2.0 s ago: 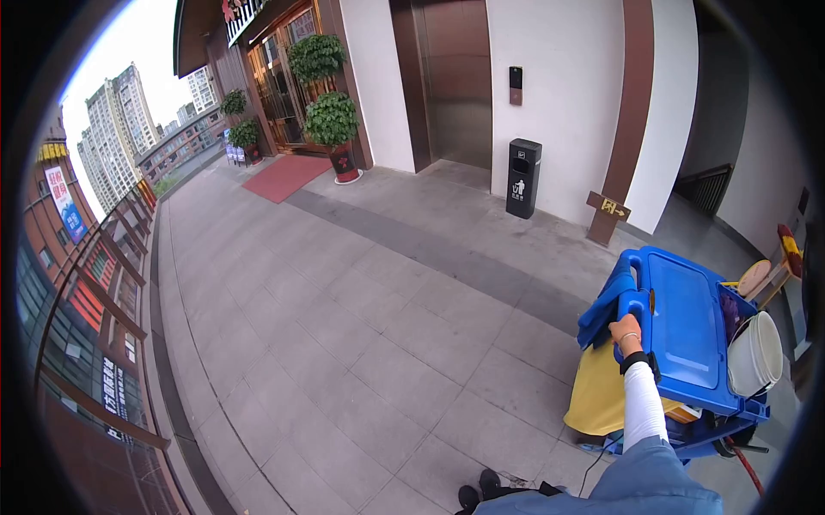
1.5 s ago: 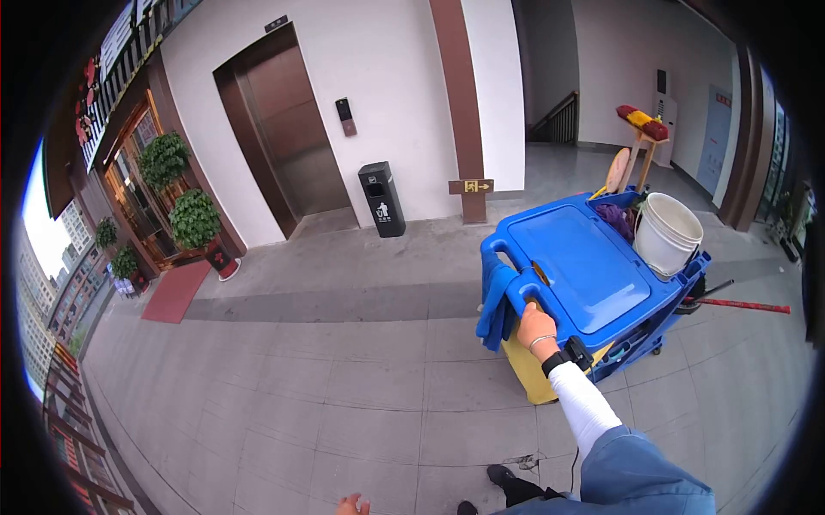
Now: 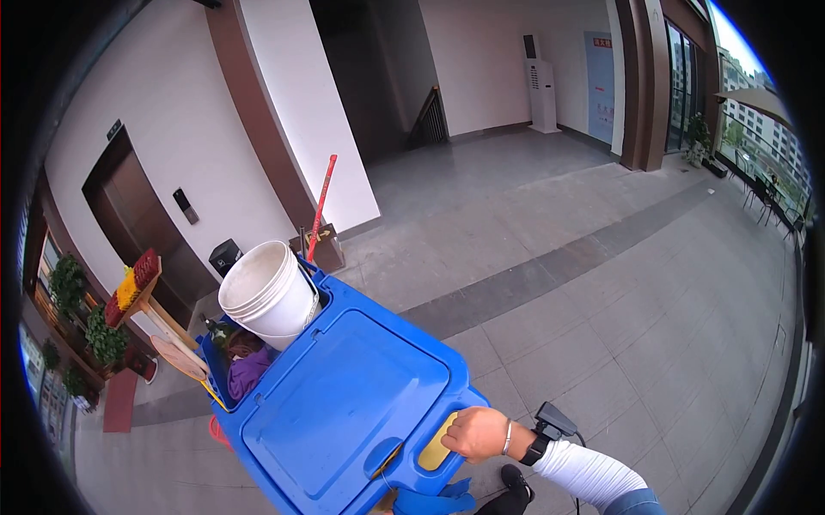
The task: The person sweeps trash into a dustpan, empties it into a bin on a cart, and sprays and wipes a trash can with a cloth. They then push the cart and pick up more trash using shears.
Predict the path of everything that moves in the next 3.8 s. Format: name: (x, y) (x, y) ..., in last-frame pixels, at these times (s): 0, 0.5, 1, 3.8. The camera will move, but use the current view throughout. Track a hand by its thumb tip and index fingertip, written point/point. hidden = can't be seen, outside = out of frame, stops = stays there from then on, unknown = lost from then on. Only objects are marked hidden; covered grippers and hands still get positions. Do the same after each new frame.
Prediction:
blue cleaning cart: hidden hidden (296, 348) (90, 429)
red-handled broom: hidden hidden (227, 247) (71, 395)

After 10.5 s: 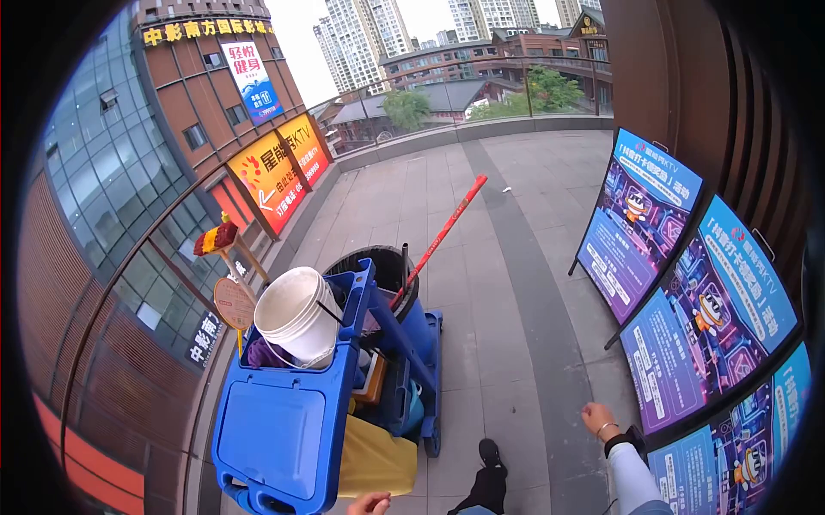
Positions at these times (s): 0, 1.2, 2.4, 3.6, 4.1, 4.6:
red-handled broom: (432, 248) (434, 206) hidden hidden hidden (542, 180)
purple long-handled dustpan: (387, 299) (400, 196) hidden hidden hidden (485, 137)
left hand: (385, 503)/(387, 496) (412, 251)/(409, 253) unknown
right hand: (582, 416)/(583, 415) (464, 204)/(464, 203) unknown

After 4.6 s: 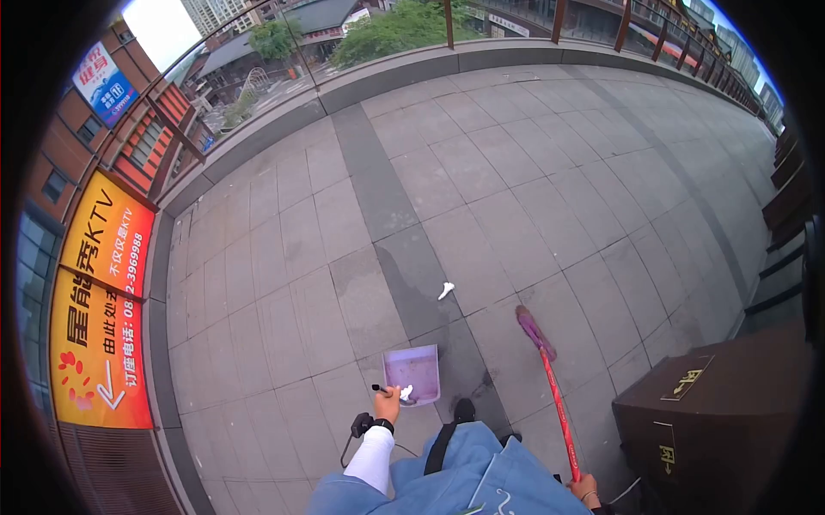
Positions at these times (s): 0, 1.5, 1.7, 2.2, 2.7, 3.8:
red-handled broom: (556, 393) hidden (410, 237) (287, 234) (213, 236) (156, 311)
purple long-handled dustpan: (411, 376) hidden (305, 413) (260, 393) (229, 377) (209, 396)
crumpled white tissue: (446, 291) hidden (340, 435) (299, 412) (268, 392) (272, 393)

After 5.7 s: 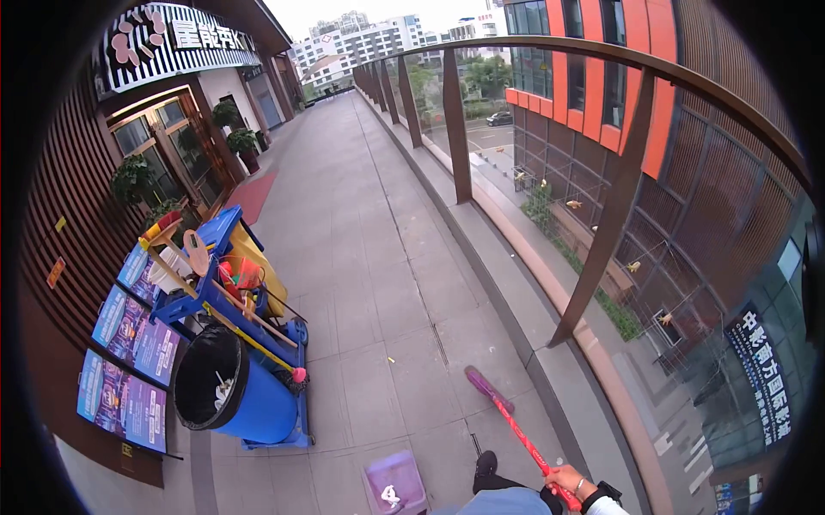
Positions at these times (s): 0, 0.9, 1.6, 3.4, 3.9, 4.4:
red-handled broom: (518, 431) (421, 363) (454, 305) (401, 330) (324, 395) (254, 349)
purple long-handled dustpan: (394, 484) (399, 400) (345, 410) (229, 389) stops
crumpled white tissue: (391, 496) (378, 377) (339, 358) hidden hidden hidden
left hand: (359, 508)/(358, 513) (373, 377)/(376, 385) (268, 408)/(281, 417) (463, 454)/(468, 459) (447, 444)/(455, 443) (467, 468)/(472, 465)
right hand: (541, 470)/(542, 469) (483, 354)/(482, 350) (495, 306)/(497, 305) (454, 298)/(455, 300) (394, 296)/(392, 303) (334, 319)/(320, 323)

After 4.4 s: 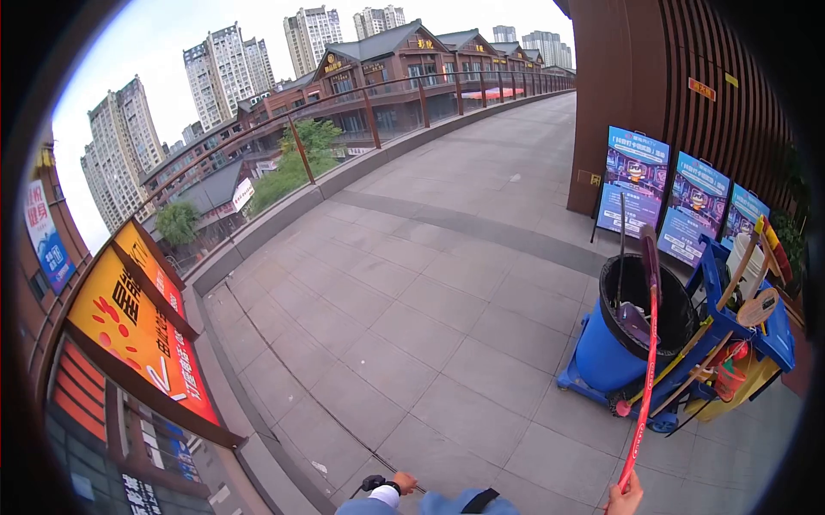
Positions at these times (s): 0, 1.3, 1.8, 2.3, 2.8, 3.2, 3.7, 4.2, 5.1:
red-handled broom: (648, 373) (676, 359) stops
left hand: (418, 479)/(417, 483) outside outside (737, 489)/(733, 486) unknown
right hand: (614, 485)/(622, 468) outside outside unknown

